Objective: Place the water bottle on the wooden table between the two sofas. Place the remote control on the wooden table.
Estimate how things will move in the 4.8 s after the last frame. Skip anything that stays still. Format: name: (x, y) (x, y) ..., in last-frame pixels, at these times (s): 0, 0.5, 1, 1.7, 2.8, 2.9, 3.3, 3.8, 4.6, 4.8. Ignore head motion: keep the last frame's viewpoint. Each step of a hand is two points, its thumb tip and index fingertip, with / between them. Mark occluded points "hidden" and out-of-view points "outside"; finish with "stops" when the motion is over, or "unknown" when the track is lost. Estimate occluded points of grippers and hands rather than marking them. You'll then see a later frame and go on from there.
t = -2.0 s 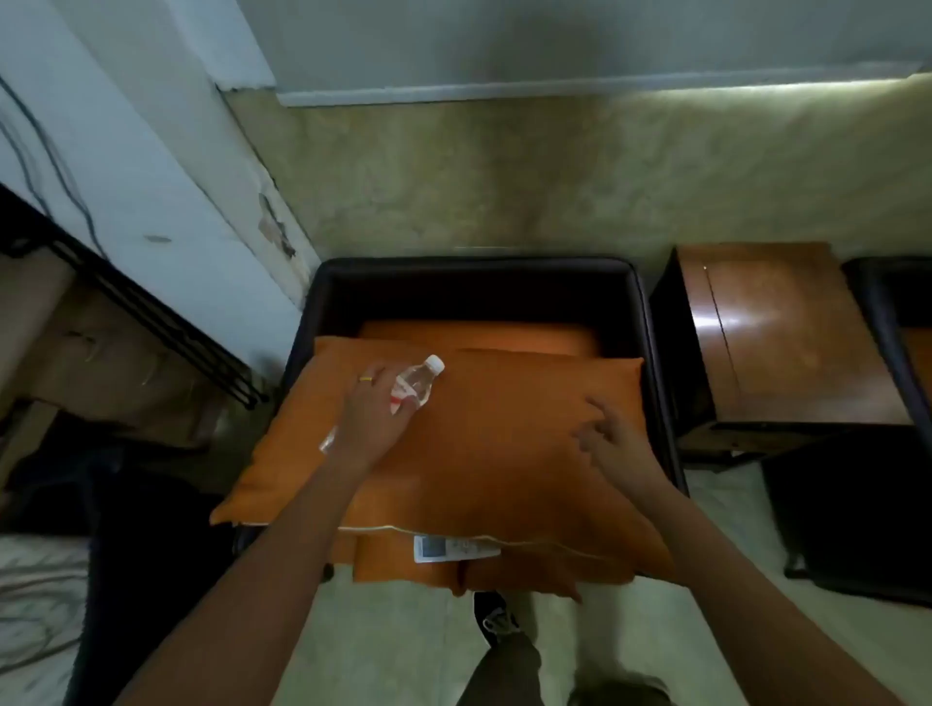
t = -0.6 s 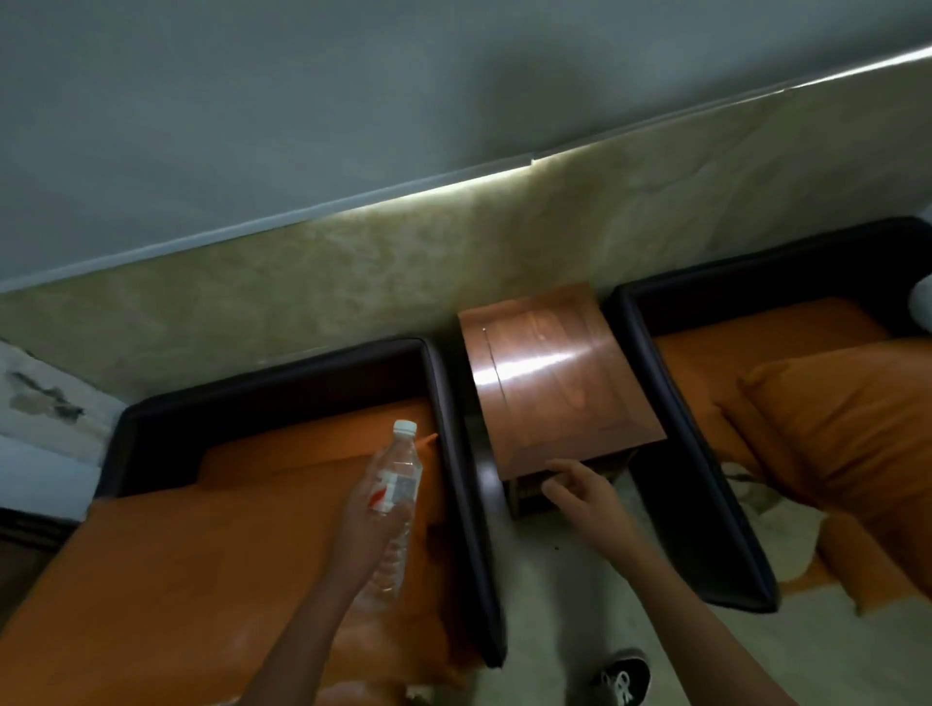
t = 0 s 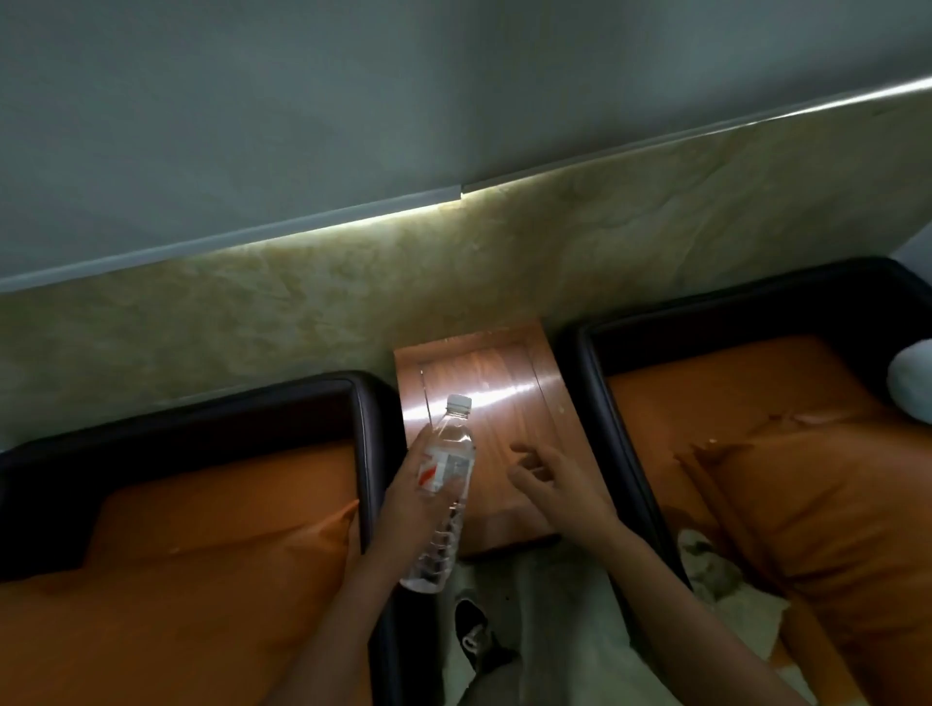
clear plastic water bottle: (441, 498) (451, 378) (423, 334) (419, 344) stops
left hand: (459, 475)/(435, 424) (448, 358)/(433, 334) (420, 332)/(401, 302) (421, 349)/(403, 331) outside outside outside outside outside outside
right hand: (509, 469)/(509, 445) (454, 353)/(459, 319) (428, 335)/(426, 294) (424, 356)/(426, 327) (492, 565)/(487, 566) (492, 604)/(479, 599) outside outside outside outside

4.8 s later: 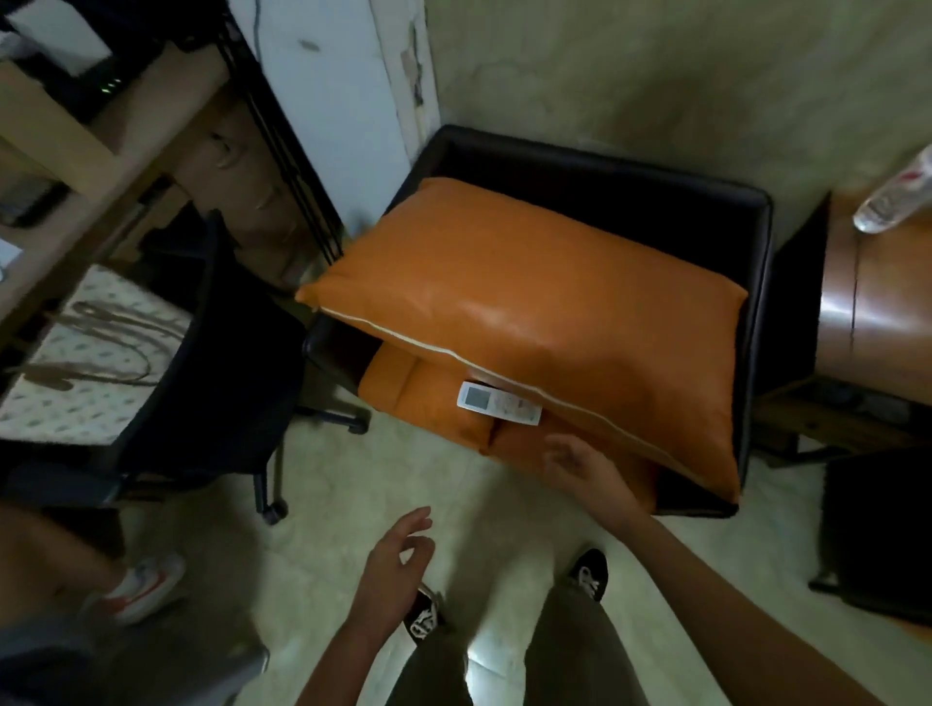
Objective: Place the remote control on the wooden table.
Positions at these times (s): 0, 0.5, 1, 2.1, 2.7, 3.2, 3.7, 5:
white remote control: (499, 403) (495, 404) (497, 402) (705, 670) outside outside outside outside
left hand: (426, 544)/(431, 512) (432, 519)/(440, 496) (443, 500)/(449, 481) (536, 605)/(543, 596) (828, 606)/(833, 603) outside outside outside/(919, 218)
right hand: (546, 466)/(542, 443) (490, 442)/(492, 421) (500, 423)/(490, 392) outside/(716, 664) outside outside outside outside

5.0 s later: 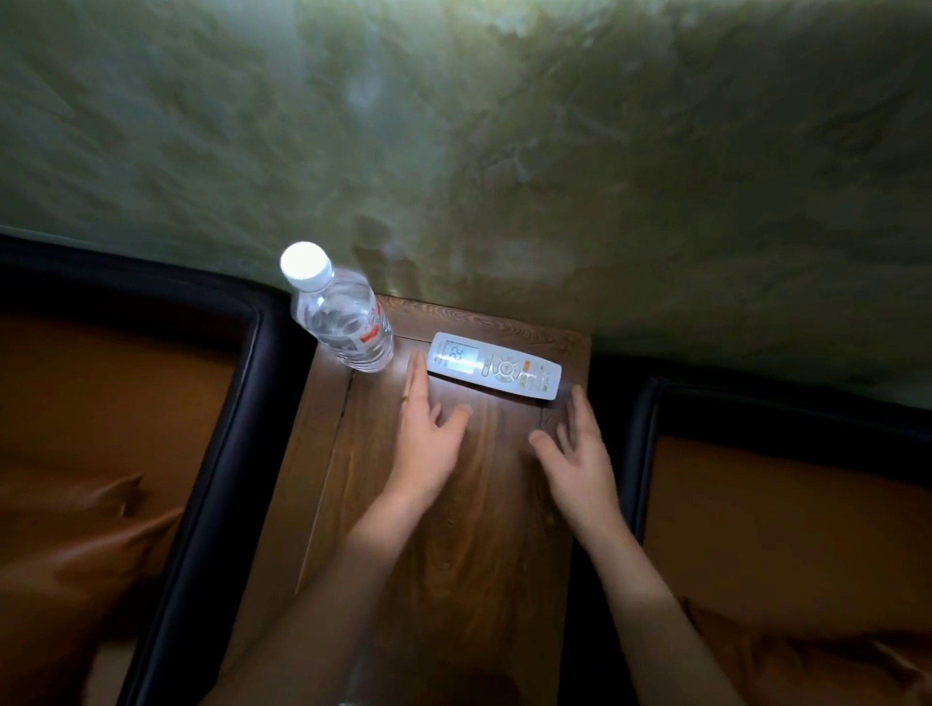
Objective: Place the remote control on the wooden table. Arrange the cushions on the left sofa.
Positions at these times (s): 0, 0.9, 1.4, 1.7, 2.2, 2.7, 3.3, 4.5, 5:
white remote control: (494, 365) (490, 326) (480, 336) stops
left hand: (462, 409)/(422, 355) (461, 377)/(424, 323) (440, 464)/(416, 406) (371, 555)/(352, 485) outside outside outside outside outside
right hand: (530, 437)/(569, 384) (526, 390)/(549, 340) (519, 462)/(548, 410) (473, 525)/(496, 460) (305, 653)/(302, 616) outside outside outside outside

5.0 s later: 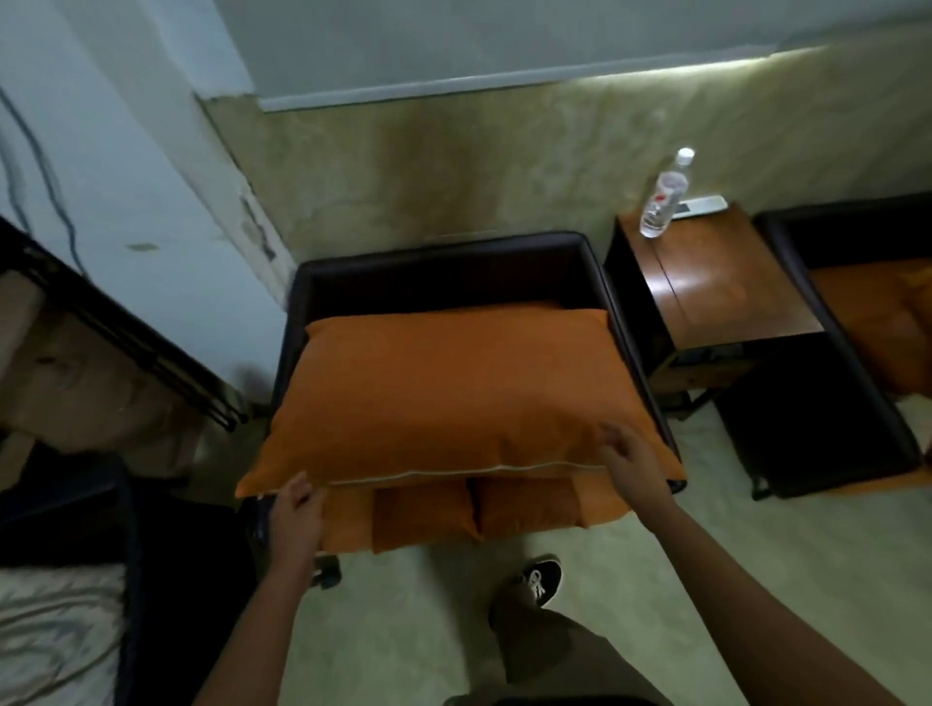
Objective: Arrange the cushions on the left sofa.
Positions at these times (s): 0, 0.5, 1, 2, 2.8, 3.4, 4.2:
large orange zippered cushion: (459, 396) (461, 407) (457, 402) (456, 335) (452, 319) (446, 261) (454, 290)
left hand: (323, 486)/(310, 472) (315, 456)/(281, 423) (318, 437)/(265, 419) (335, 289)/(319, 283) (396, 277)/(396, 278) (379, 207)/(380, 215) (452, 264)/(446, 247)
right hand: (600, 445)/(596, 428) (616, 440)/(632, 404) (609, 424)/(637, 383) (501, 308)/(519, 281) (482, 276)/(486, 275) (482, 202)/(484, 207) (454, 258)/(458, 243)

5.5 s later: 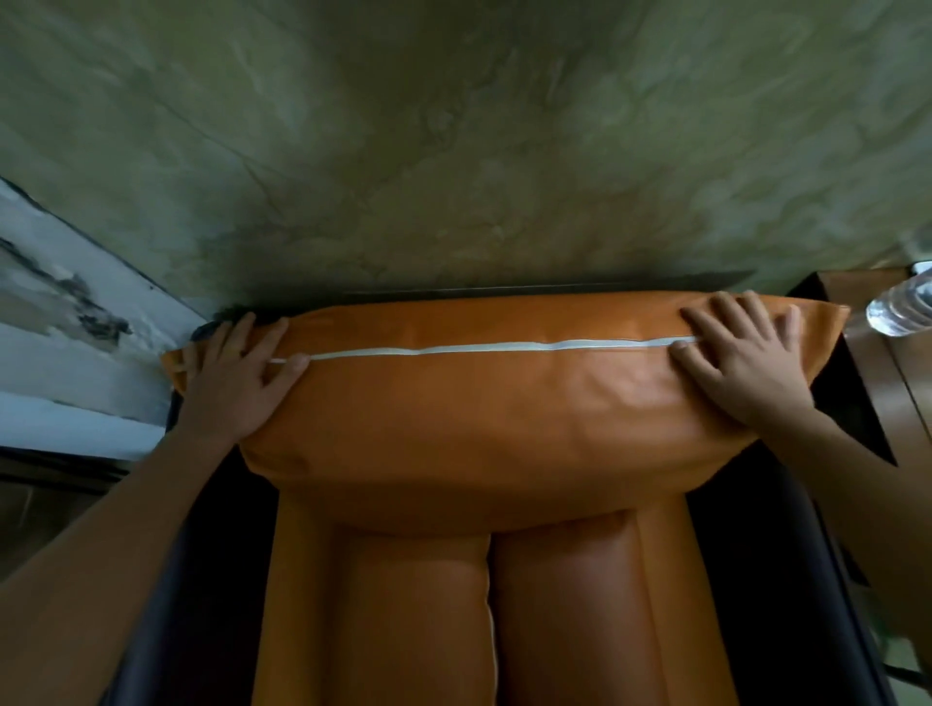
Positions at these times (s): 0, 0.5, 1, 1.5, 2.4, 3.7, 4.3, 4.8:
large orange zippered cushion: (488, 408) (500, 412) (499, 410) (483, 412) (425, 422) stops
small orange cushion: (412, 619) (412, 619) (412, 619) (412, 619) outside outside outside outside
left hand: (301, 354)/(282, 321) (406, 379)/(387, 334) (345, 369)/(335, 341) (428, 423)/(413, 375) (329, 697)/(318, 667) outside outside outside
right hand: (682, 346)/(691, 310) (600, 380)/(616, 330) (668, 366)/(675, 328) (531, 419)/(543, 370) (413, 696)/(444, 607) outside/(380, 699) outside/(340, 633) outside/(333, 642)

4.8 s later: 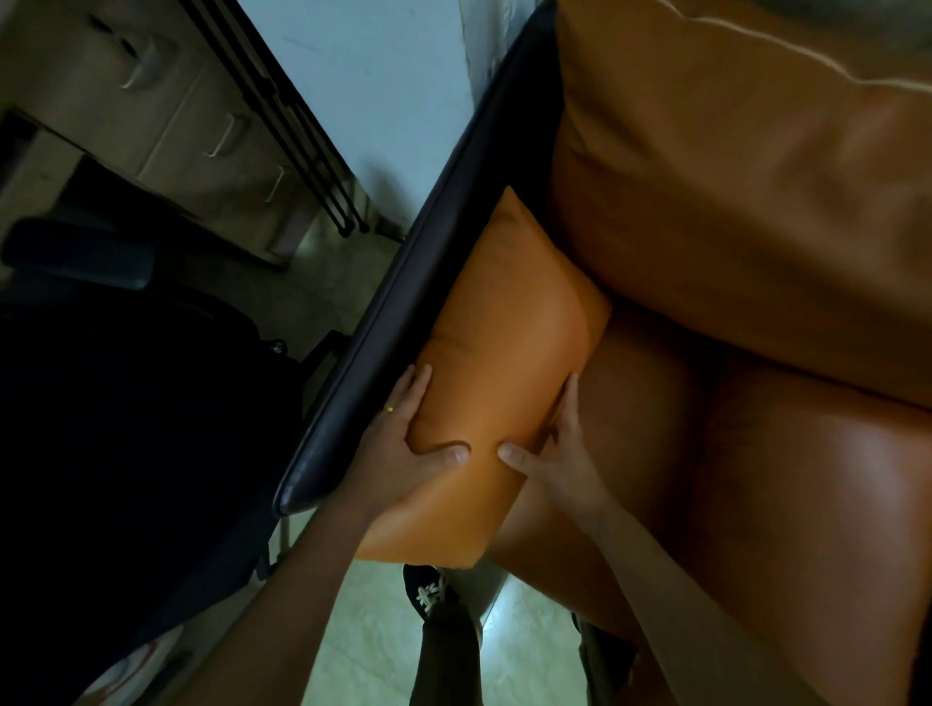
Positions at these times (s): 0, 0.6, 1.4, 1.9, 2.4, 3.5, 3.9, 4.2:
small orange cushion: (485, 386) (497, 376) (490, 367) (477, 361) (509, 310) (474, 325) stops
left hand: (471, 451)/(427, 359) (487, 422)/(440, 330) (456, 470)/(409, 381) (429, 548)/(377, 437) (466, 459)/(441, 363) (497, 391)/(430, 332) (489, 453)/(414, 372) (460, 464)/(385, 404)
right hand: (494, 453)/(570, 367) (514, 440)/(569, 377) (507, 417)/(561, 355) (493, 424)/(553, 362) (526, 354)/(580, 310) (488, 260)/(491, 207) (513, 225)/(520, 181) (502, 288)/(524, 238)

